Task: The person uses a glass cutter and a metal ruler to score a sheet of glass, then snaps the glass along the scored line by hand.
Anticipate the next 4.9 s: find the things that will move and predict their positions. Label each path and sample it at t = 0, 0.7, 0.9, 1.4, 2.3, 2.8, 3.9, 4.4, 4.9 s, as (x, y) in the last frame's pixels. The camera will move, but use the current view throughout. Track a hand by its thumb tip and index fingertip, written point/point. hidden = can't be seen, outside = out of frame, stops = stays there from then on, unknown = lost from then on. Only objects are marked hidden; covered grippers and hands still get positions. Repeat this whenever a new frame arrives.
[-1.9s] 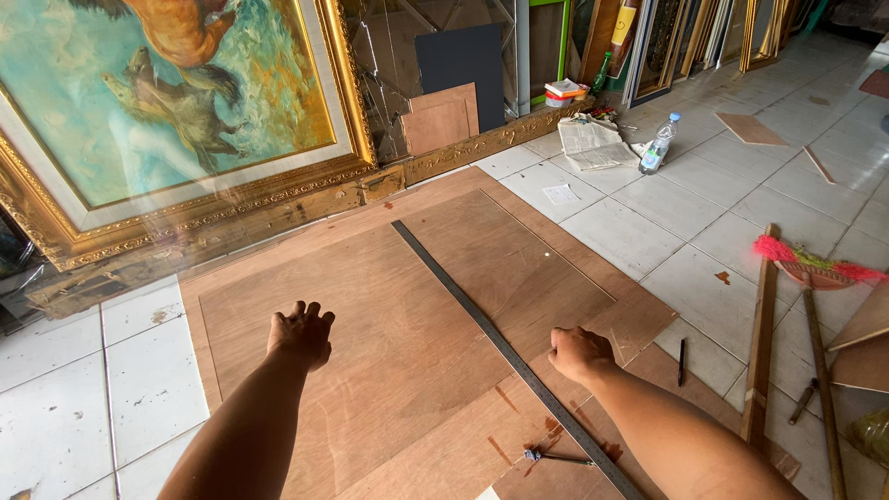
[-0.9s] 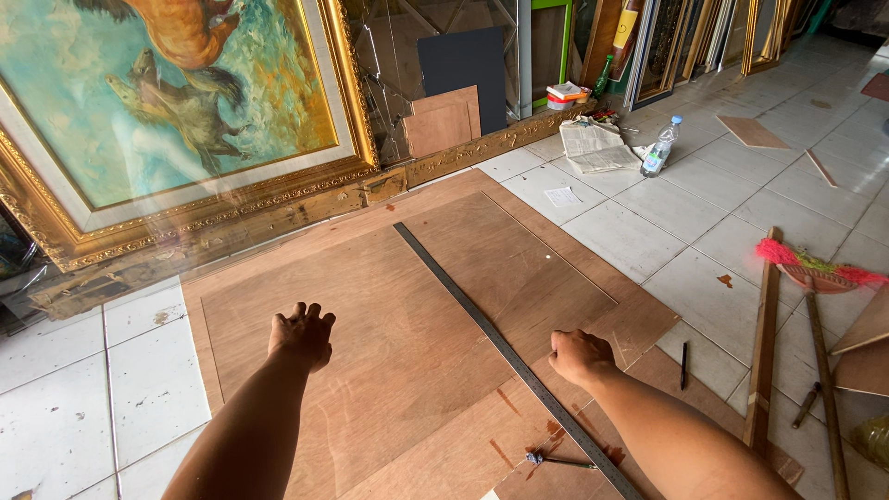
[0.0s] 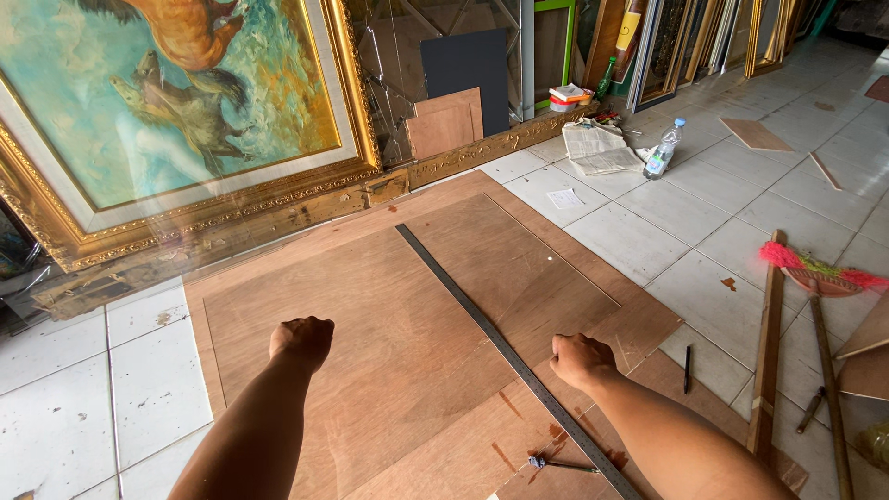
long metal ruler: (515, 360) (515, 360) (512, 356) (501, 354) (519, 313) (514, 312) (507, 321) (523, 309) (514, 315)
left hand: (310, 343)/(320, 346) (318, 350)/(318, 355) (327, 355)/(324, 360) (327, 373)/(316, 373) (301, 366)/(289, 365) (286, 365)/(274, 362) (300, 361)/(287, 359) (294, 362)/(286, 351) (291, 375)/(301, 328)
right hand: (557, 358)/(557, 359) (547, 369)/(545, 365) (538, 390)/(538, 375) (516, 392)/(530, 379) (523, 337)/(540, 337) (529, 336)/(549, 337) (535, 363)/(543, 358) (557, 339)/(557, 337) (558, 334)/(550, 318)

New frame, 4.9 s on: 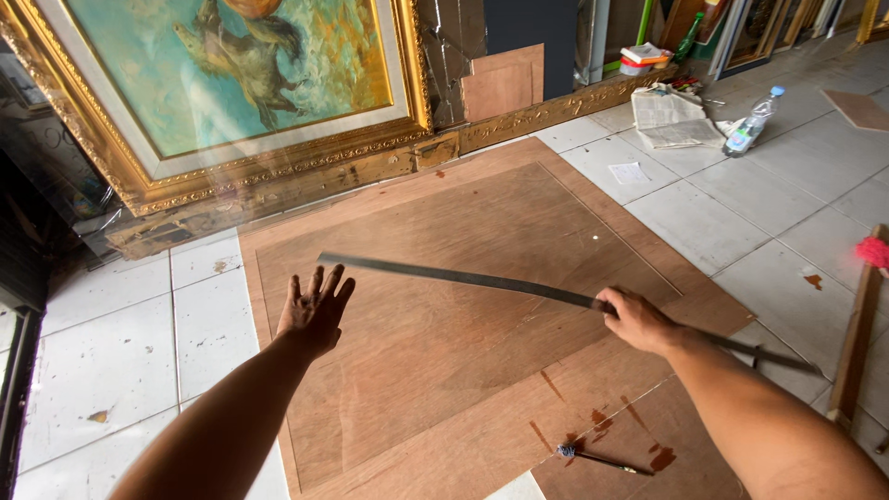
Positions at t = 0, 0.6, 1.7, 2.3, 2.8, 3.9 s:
long metal ruler: (563, 296) (548, 325) (518, 355) (510, 354) (514, 354) (524, 345)
black pen: (756, 358) (756, 358) (756, 358) (756, 358) (767, 376) (501, 354)
left hand: (334, 335)/(346, 289) (348, 454)/(341, 440) (418, 427)/(411, 387) (468, 417)/(464, 371) (437, 409)/(426, 362) (324, 463)/(279, 483)
right hand: (609, 321)/(601, 303) (587, 311)/(581, 304) (575, 386)/(577, 378) (711, 411)/(723, 385) (727, 382)/(730, 376) (507, 364)/(489, 356)

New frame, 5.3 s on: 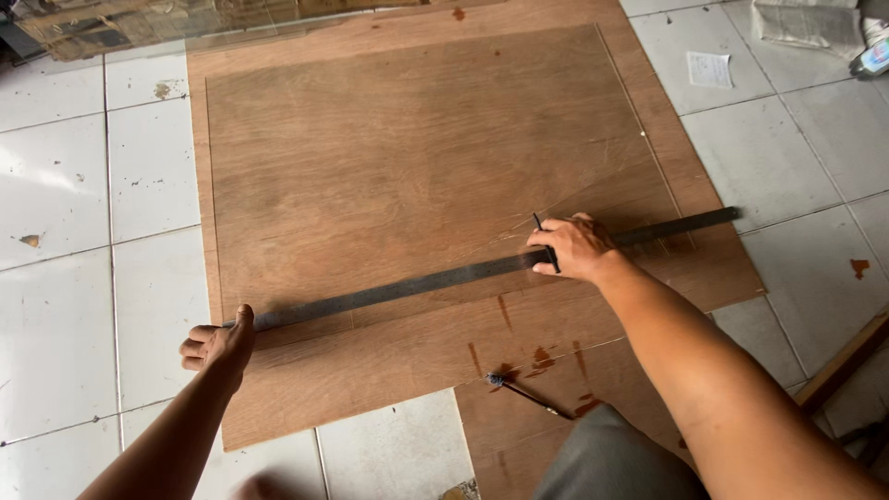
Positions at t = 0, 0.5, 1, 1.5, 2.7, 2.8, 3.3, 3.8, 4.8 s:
long metal ruler: (486, 269) (478, 272) (481, 273) (483, 272) (502, 260) (502, 260) (520, 252) (521, 221) (596, 192)
black pen: (547, 243) (587, 228) (593, 226) (592, 232) (652, 162) (610, 190) (576, 266) (602, 291) (628, 305)
left hand: (242, 307)/(214, 339) (465, 396)/(449, 386) (459, 396)/(455, 392) (406, 369)/(381, 360) (471, 232)/(434, 207) (479, 251)/(447, 221) (485, 282)/(465, 238) (515, 235)/(492, 196) (510, 238)/(502, 194)
right hand: (534, 270)/(529, 246) (570, 221)/(561, 204) (572, 215)/(569, 233) (567, 219)/(564, 238) (639, 153)/(620, 132) (588, 180)/(579, 173) (557, 276)/(560, 268) (586, 310)/(589, 292) (605, 292)/(612, 291)

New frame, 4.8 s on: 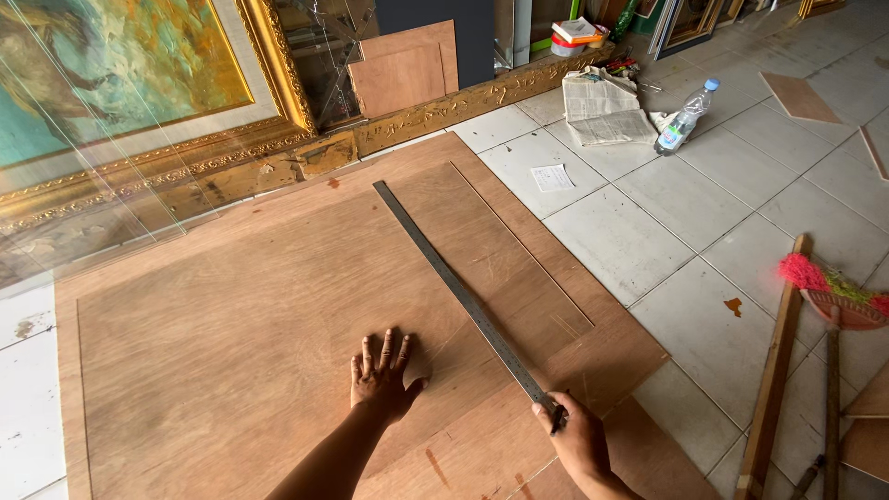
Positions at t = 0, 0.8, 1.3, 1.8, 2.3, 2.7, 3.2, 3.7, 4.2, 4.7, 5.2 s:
black pen: (557, 417) (563, 421) (584, 383) (572, 374) (571, 369) stops
left hand: (426, 379)/(407, 336) (425, 380)/(406, 337) (418, 386)/(406, 340) (434, 403)/(405, 340) stops
right hand: (534, 407)/(543, 401) (539, 430)/(550, 407) (554, 393)/(576, 362) (549, 417)/(577, 369) stops

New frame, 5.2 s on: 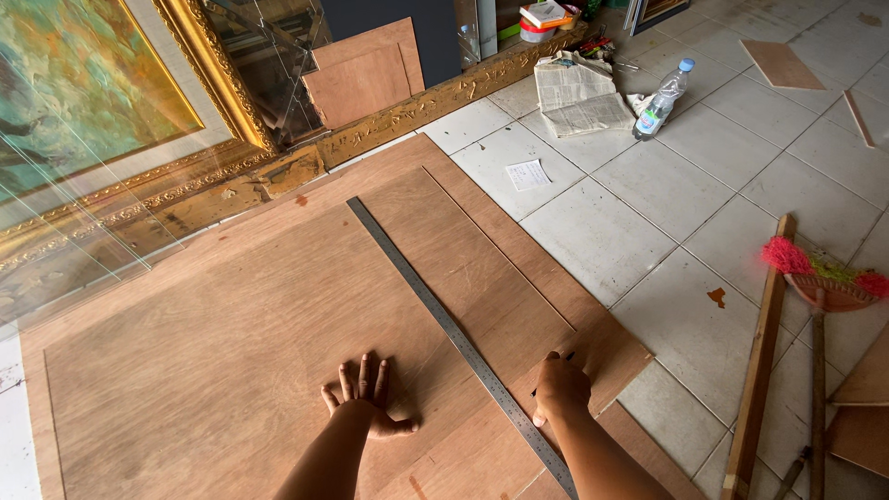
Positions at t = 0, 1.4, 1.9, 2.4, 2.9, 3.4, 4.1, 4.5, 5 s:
long metal ruler: (464, 346) (476, 332) (424, 355) (437, 426) (407, 435) (423, 423) stops
black pen: (553, 374) (525, 375) (494, 369) (489, 398) (470, 390) (471, 388) (452, 359) (462, 365) (465, 361)
left hand: (421, 429)/(384, 363) outside outside outside outside outside outside outside outside
right hand: (540, 427)/(557, 374) (510, 374)/(515, 359) (460, 367)/(480, 379) (457, 415)/(481, 414) (448, 402)/(463, 401) (457, 410)/(455, 389) (437, 357)/(427, 352) (443, 376)/(434, 367) (450, 375)/(442, 370)

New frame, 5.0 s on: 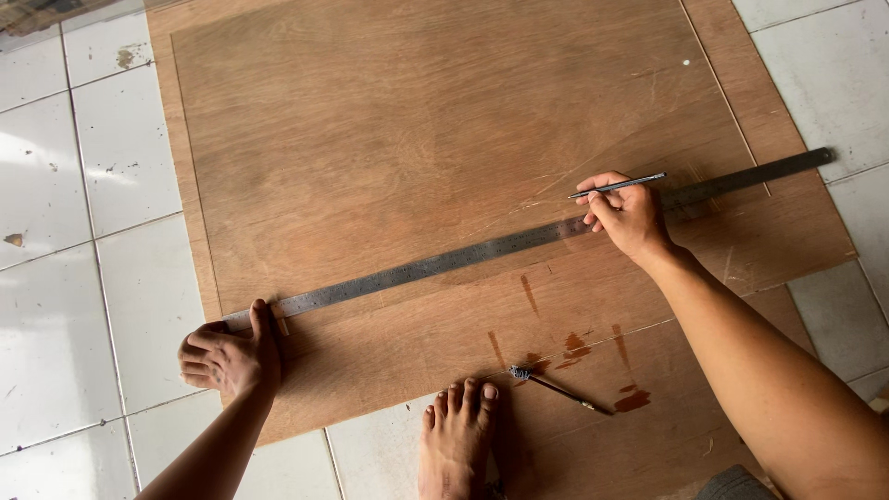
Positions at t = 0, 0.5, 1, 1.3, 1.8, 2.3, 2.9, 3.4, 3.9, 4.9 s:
long metal ruler: (531, 237) (535, 237) (536, 238) (557, 230) (557, 230) (557, 230) (557, 230) (557, 230) (533, 239) (535, 243)
black pen: (617, 185) (489, 235) (519, 239) (633, 138) (830, 90) outside (881, 108) (547, 198) (518, 215) (528, 212)
left hand: (260, 300)/(219, 330) (262, 302)/(219, 331) (261, 303)/(220, 332) (304, 269)/(248, 277) (528, 167)/(483, 130) (678, 148)/(646, 100) (554, 198)/(539, 167) (303, 300)/(253, 309) (275, 310)/(222, 333) (276, 306)/(226, 337)
right hand: (592, 197)/(582, 188) (469, 236)/(450, 231) (500, 230)/(488, 227) (610, 132)/(597, 126) (816, 59)/(795, 40) outside (853, 78)/(831, 55) (520, 208)/(508, 204) (490, 213)/(479, 215) (501, 217)/(490, 204)

